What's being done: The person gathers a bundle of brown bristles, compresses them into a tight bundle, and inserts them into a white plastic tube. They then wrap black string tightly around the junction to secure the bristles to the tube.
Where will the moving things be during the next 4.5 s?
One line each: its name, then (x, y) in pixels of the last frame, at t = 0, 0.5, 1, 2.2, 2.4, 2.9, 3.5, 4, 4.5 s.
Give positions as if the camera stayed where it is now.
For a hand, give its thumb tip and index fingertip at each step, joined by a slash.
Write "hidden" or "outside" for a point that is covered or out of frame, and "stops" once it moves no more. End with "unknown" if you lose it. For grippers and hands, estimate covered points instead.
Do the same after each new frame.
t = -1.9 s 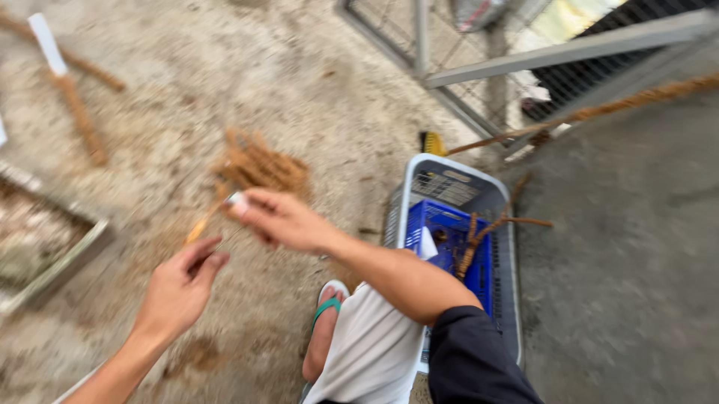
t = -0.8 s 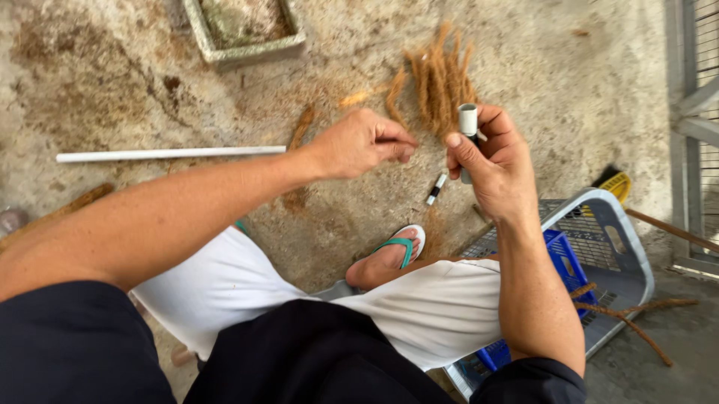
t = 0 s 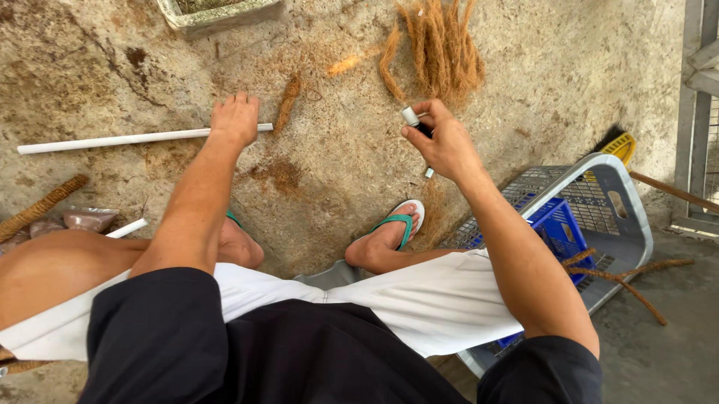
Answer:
short white tube with black tape: (418, 125) (358, 147) (361, 167) stops
long white plastic tube: (146, 138) (157, 121) outside (429, 79) (410, 120) (384, 98) (417, 50) (435, 65) (422, 76)
tuft of brown bristles: (388, 65) (388, 65) (388, 65) outside (562, 7) outside (498, 27) (498, 47) (464, 66)
left hand: (245, 122)/(252, 106) (248, 108)/(253, 102) (247, 8)/outside (441, 65)/(445, 53) (438, 68)/(430, 74) (426, 21)/(421, 37) (418, 74)/(445, 26) (417, 80)/(438, 67) (422, 89)/(437, 61)
right hand: (403, 131)/(415, 116) (352, 155)/(357, 141) (362, 91)/(366, 82) outside (552, 35)/(545, 20) (443, 72)/(456, 26) (478, 49)/outside (482, 67)/(522, 15) (455, 87)/(461, 50)

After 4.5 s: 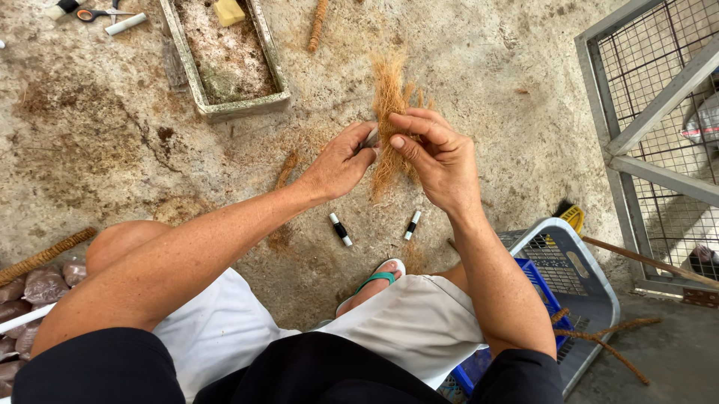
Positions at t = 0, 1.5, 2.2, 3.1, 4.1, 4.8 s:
tuft of brown bristles: (389, 123) (372, 131) (384, 135) (369, 148) hidden hidden
left hand: (375, 150)/(384, 133) (363, 142)/(358, 94) (381, 162)/(387, 118) (372, 158)/(382, 129) (388, 174)/(382, 143) (383, 163)/(382, 152)
right hand: (393, 143)/(393, 120) (380, 149)/(381, 125) (380, 153)/(386, 139) (379, 157)/(364, 138) (367, 167)/(354, 149) (358, 171)/(354, 150)

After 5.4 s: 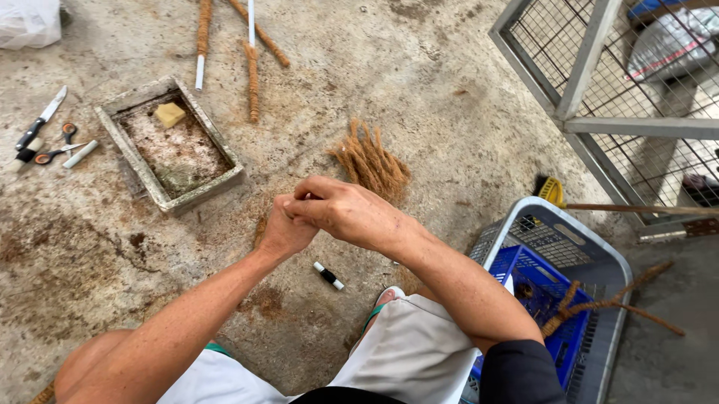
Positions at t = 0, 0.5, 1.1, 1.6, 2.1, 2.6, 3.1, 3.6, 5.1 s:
long white plastic tube: hidden hidden hidden hidden (298, 222) (297, 197) (289, 220) hidden hidden
tuft of brown bristles: hidden hidden hidden hidden (279, 178) (270, 176) (273, 176) (306, 173) (333, 192)
second tuft of brown bristles: hidden hidden hidden hidden hidden hidden (343, 133) (335, 135) (321, 182)
left hand: (323, 212)/(321, 216) (325, 215)/(320, 220) (319, 210)/(317, 216) (314, 195)/(316, 203) (303, 166)/(292, 196) (293, 162)/(287, 192) (294, 163)/(290, 192) (324, 163)/(316, 188) (348, 190)/(342, 205)
right hand: (302, 226)/(284, 209) (318, 225)/(289, 214) (315, 223)/(290, 212) (304, 209)/(284, 195) (359, 138)/(361, 140) (355, 177)/(352, 169) (344, 136)/(346, 128) (348, 147)/(351, 130) (331, 201)/(322, 189)

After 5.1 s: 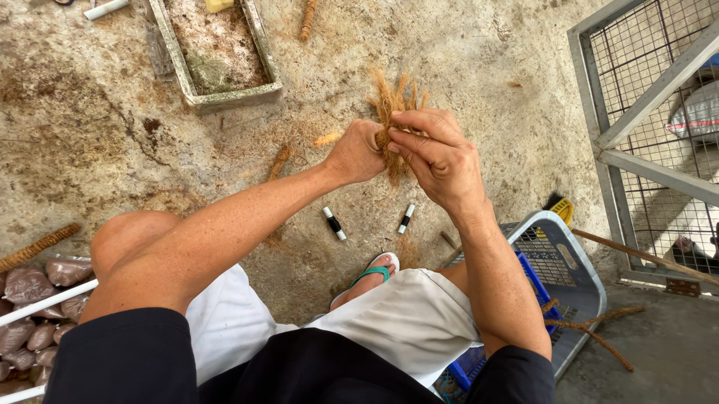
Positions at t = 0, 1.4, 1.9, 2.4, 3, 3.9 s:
second tuft of brown bristles: (391, 126) (387, 146) (374, 146) (385, 140) (373, 129) hidden
left hand: (398, 143)/(385, 156) (376, 165)/(377, 162) (384, 197)/(397, 74) (408, 163)/(410, 109) (399, 142)/(387, 141) (400, 150)/(396, 126)
right hand: (393, 150)/(391, 134) (386, 161)/(384, 140) (386, 156)/(385, 130) (381, 153)/(389, 137) (382, 150)/(382, 131) (335, 108)/(324, 54)

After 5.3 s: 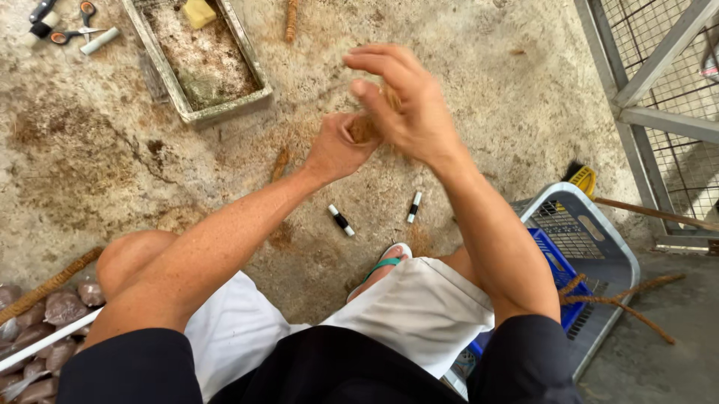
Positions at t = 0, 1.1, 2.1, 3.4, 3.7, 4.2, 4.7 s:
long white plastic tube: hidden (339, 192) (349, 194) (355, 194) (353, 194) (348, 197) hidden
second tuft of brown bristles: (361, 129) hidden hidden hidden hidden hidden (377, 131)
left hand: (385, 132)/(374, 143) (397, 137)/(395, 135) (398, 126)/(388, 132) (405, 125)/(392, 129) (402, 128)/(398, 129) (398, 128)/(402, 108) (390, 137)/(392, 128)
right hand: (355, 95)/(347, 68) (385, 151)/(377, 132) (398, 150)/(383, 132) (394, 154)/(390, 132) (399, 153)/(390, 132) (394, 151)/(382, 132) (383, 153)/(378, 117)

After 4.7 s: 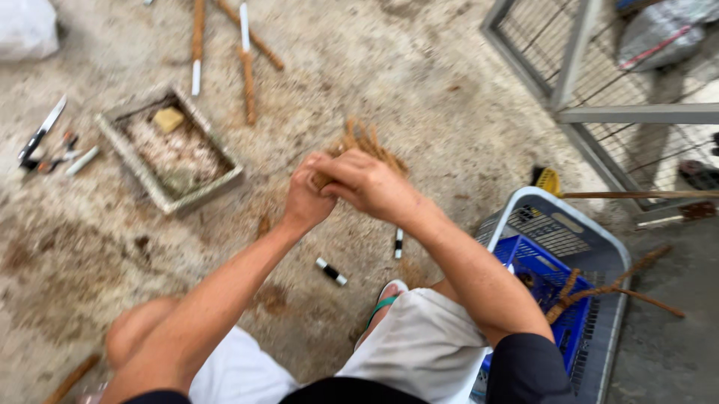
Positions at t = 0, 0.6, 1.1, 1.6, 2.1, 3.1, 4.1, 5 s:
second tuft of brown bristles: (320, 178) (316, 184) (322, 185) hidden hidden (304, 191) (308, 195) (303, 191)
left hand: (336, 181)/(335, 173) (338, 183)/(335, 187) (341, 176)/(334, 197) (341, 182)/(324, 152) (344, 182)/(330, 160) (328, 184)/(327, 188) (305, 180)/(314, 149) (332, 214)/(326, 165)
right hand: (325, 195)/(312, 167) (320, 199)/(307, 172) (397, 99)/(361, 39) (233, 178)/(228, 130) (240, 197)/(251, 153) (311, 199)/(297, 181) (308, 200)/(297, 185) (310, 206)/(299, 190)

